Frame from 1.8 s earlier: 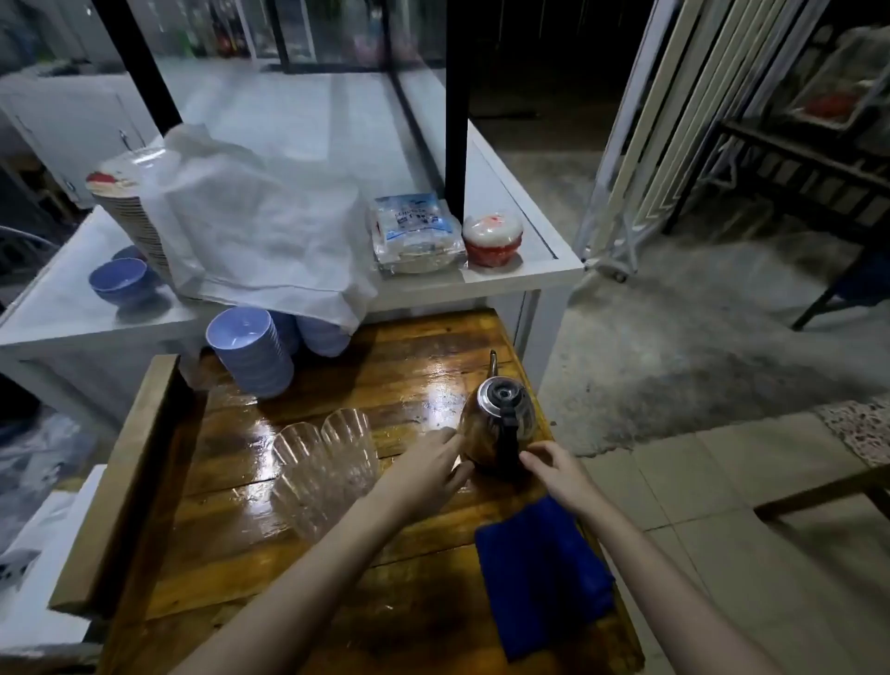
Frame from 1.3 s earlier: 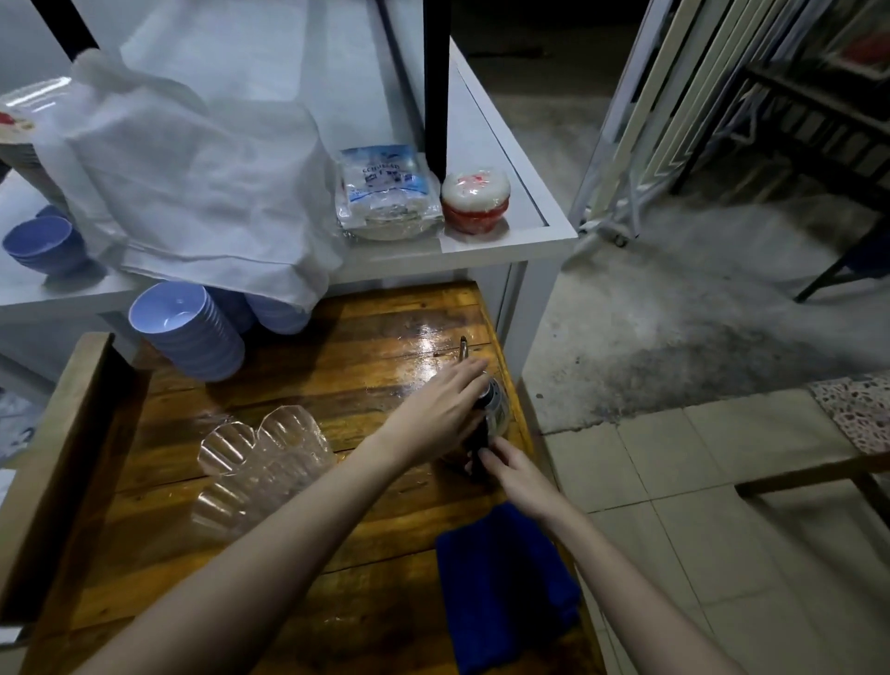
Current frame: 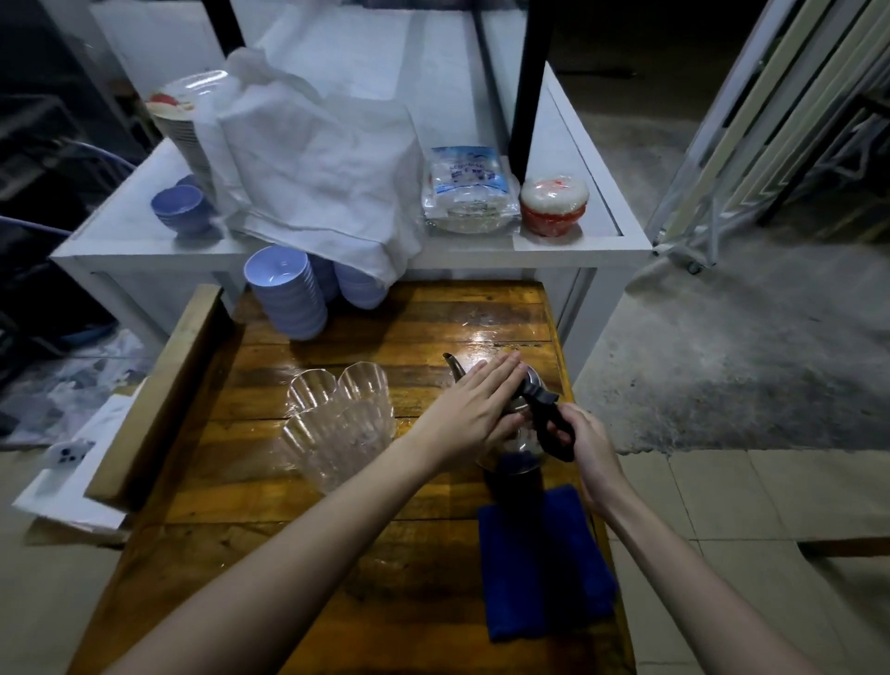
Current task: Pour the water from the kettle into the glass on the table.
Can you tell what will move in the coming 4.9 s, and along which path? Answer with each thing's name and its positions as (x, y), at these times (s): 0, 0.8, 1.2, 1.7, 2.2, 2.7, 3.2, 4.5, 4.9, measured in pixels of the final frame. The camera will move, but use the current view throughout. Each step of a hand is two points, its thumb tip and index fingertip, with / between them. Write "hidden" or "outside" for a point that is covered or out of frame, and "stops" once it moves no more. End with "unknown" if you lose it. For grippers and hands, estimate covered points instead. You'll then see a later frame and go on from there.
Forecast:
stainless steel kettle with black handle: (520, 426) (451, 494) (441, 505) (455, 500) (459, 500) (456, 491) (454, 490) (407, 472) (406, 468)
left hand: (524, 412)/(523, 358) (450, 455)/(447, 393) (437, 464)/(435, 399) (447, 463)/(444, 399) (449, 464)/(445, 400) (442, 456)/(438, 393) (439, 458)/(435, 395) (390, 444)/(381, 378) (387, 440)/(376, 376)
right hand: (559, 405)/(538, 407) (502, 431)/(481, 458) (493, 435)/(472, 462) (503, 430)/(487, 460) (506, 427)/(491, 457) (500, 419)/(487, 451) (496, 417)/(488, 450) (451, 391)/(444, 422) (444, 384)/(436, 417)

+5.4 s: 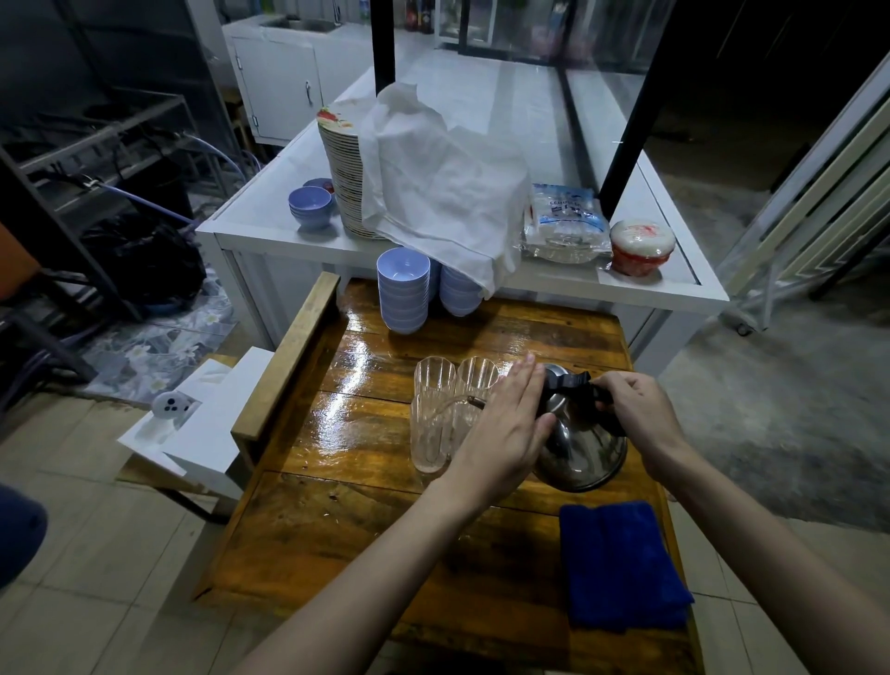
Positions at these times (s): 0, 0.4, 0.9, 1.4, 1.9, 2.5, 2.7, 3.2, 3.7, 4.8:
stainless steel kettle with black handle: (574, 436) (576, 433) (580, 431) (579, 432) (580, 430) (593, 408) (593, 396) (588, 385) (599, 391) (608, 393)
left hand: (550, 411)/(538, 361) (551, 408)/(539, 358) (553, 409)/(541, 359) (552, 408)/(540, 358) (556, 402)/(545, 354) (580, 376)/(573, 332) (573, 368)/(567, 325) (563, 363)/(552, 323) (574, 364)/(561, 325) (579, 368)/(568, 328)
right hand: (594, 376)/(582, 403) (596, 372)/(587, 402) (598, 368)/(592, 403) (597, 367)/(589, 402) (601, 369)/(590, 395) (627, 355)/(612, 377) (621, 343)/(609, 367) (603, 329)/(597, 361) (612, 332)/(605, 365) (619, 335)/(615, 368)

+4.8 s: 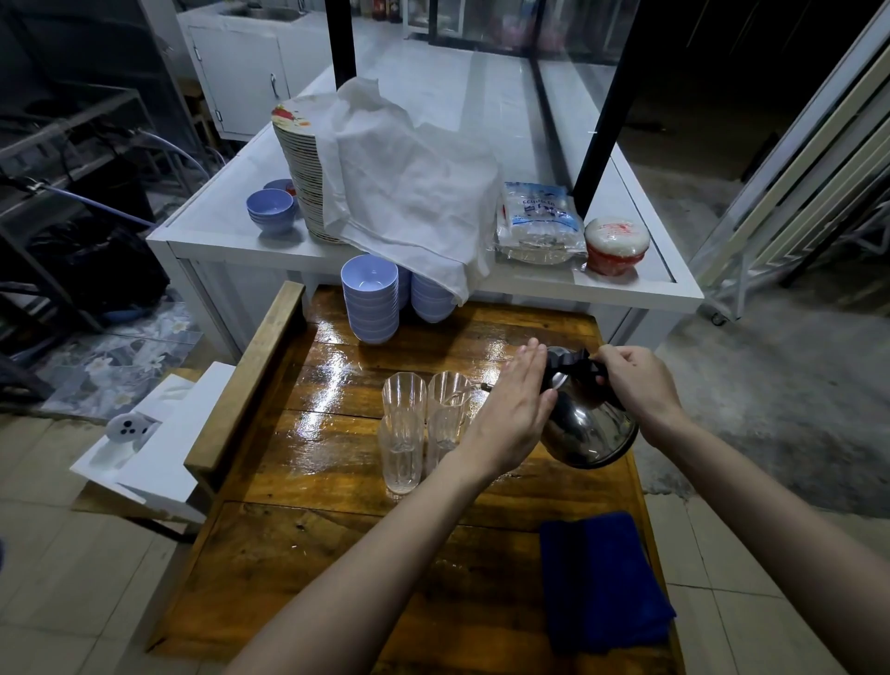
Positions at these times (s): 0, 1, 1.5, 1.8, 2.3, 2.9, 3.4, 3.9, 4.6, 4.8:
stainless steel kettle with black handle: (583, 412) (586, 407) (583, 409) (572, 401) (539, 380) (529, 381) (525, 377) stops
left hand: (552, 388)/(540, 343) (554, 386)/(541, 340) (555, 383)/(545, 337) (554, 366)/(546, 323) (508, 366)/(494, 320) (495, 373)/(477, 325) (489, 374)/(470, 325) (493, 374)/(474, 325) (488, 371)/(468, 323) (488, 370)/(468, 322)
right hand: (593, 350)/(590, 384) (597, 339)/(594, 375) (602, 346)/(596, 382) (605, 345)/(594, 371) (551, 316)/(554, 354) (532, 317)/(534, 352) (524, 316)/(526, 348) stops

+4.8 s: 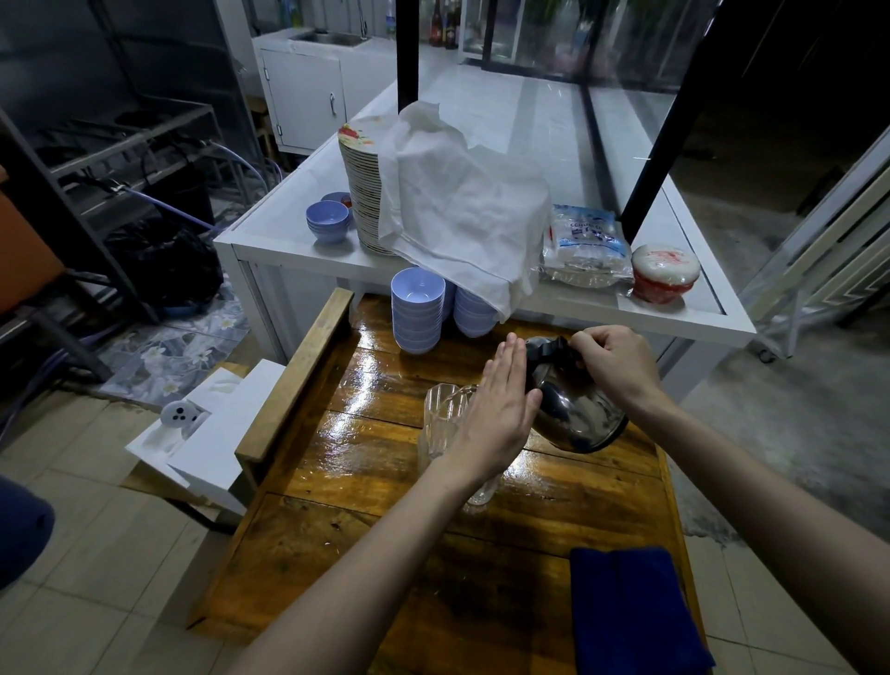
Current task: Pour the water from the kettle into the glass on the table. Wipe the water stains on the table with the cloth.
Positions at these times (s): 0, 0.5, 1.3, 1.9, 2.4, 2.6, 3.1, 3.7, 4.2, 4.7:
stainless steel kettle with black handle: (572, 397) (572, 395) (578, 393) (581, 400) (607, 430) (612, 438) (613, 449) (614, 447) (607, 434) (607, 434)
left hand: (535, 388)/(518, 339) (537, 388)/(518, 339) (540, 388)/(522, 339) (553, 377)/(545, 333) (618, 398)/(624, 360) (631, 410)/(638, 374) (629, 431)/(634, 394) (633, 442)/(637, 403) (533, 566)/(538, 530) (364, 618)/(360, 574)
right hand: (575, 336)/(576, 369) (574, 332)/(571, 360) (577, 329)/(575, 360) (601, 340)/(594, 370) (662, 394)/(650, 401) (669, 414)/(659, 418) (661, 424)/(655, 433) (667, 431)/(661, 441) (627, 584)/(629, 562) (582, 624)/(611, 586)

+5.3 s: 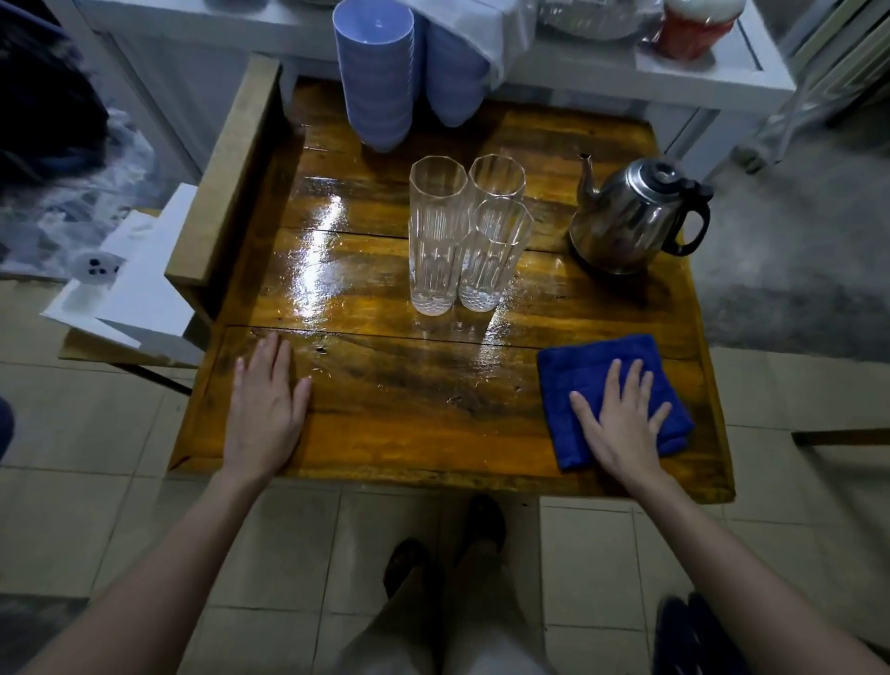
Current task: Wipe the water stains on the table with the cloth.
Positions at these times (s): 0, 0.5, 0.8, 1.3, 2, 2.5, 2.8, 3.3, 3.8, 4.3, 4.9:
blue folded cloth: (612, 399) (540, 368) (496, 404) (528, 382) (530, 394) (363, 402) (445, 407) (296, 358) (354, 357) (268, 354) (391, 365)
left hand: (307, 376)/(283, 343) (298, 374)/(282, 340) (275, 375)/(260, 346) (246, 373)/(232, 344) (244, 374)/(230, 343) (245, 374)/(229, 341) (238, 376)/(228, 344) (221, 380)/(209, 350) (221, 392)/(209, 357) (211, 398)/(205, 363) (277, 355)/(259, 323)
right hand: (574, 392)/(617, 360) (491, 355)/(538, 320) (455, 422)/(470, 371) (489, 374)/(504, 339) (489, 397)/(498, 359) (341, 448)/(327, 405) (425, 443)/(419, 398) (265, 406)/(269, 351) (340, 386)/(330, 347) (240, 398)/(229, 358) (359, 404)/(362, 355)

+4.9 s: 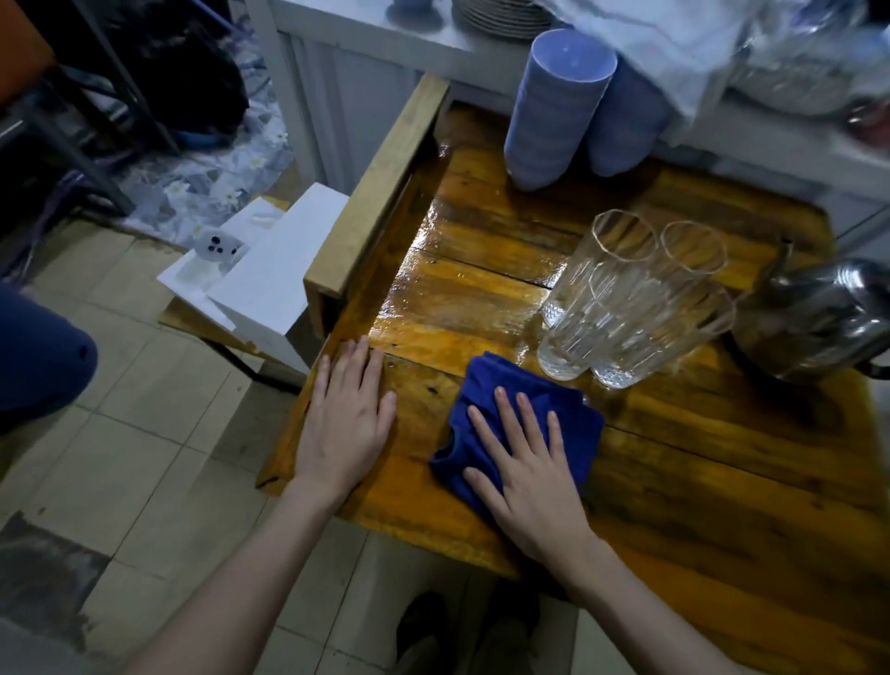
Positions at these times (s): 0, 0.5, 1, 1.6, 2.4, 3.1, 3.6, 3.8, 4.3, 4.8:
blue folded cloth: (517, 431) (477, 330) (478, 379) (629, 456) (677, 501) (703, 435) (706, 369) (696, 344) (711, 375) (710, 371)
left hand: (390, 387)/(377, 345) (389, 387)/(377, 345) (391, 389)/(376, 348) (391, 389)/(377, 348) (472, 386)/(450, 345) stops
right hand: (468, 465)/(477, 407) (441, 328)/(468, 293) (438, 398)/(447, 352) (592, 455)/(606, 415) (629, 521)/(638, 469) (672, 459)/(666, 413) (675, 377)/(672, 339) (661, 354)/(654, 310) (680, 398)/(672, 351) (680, 388)/(681, 347)

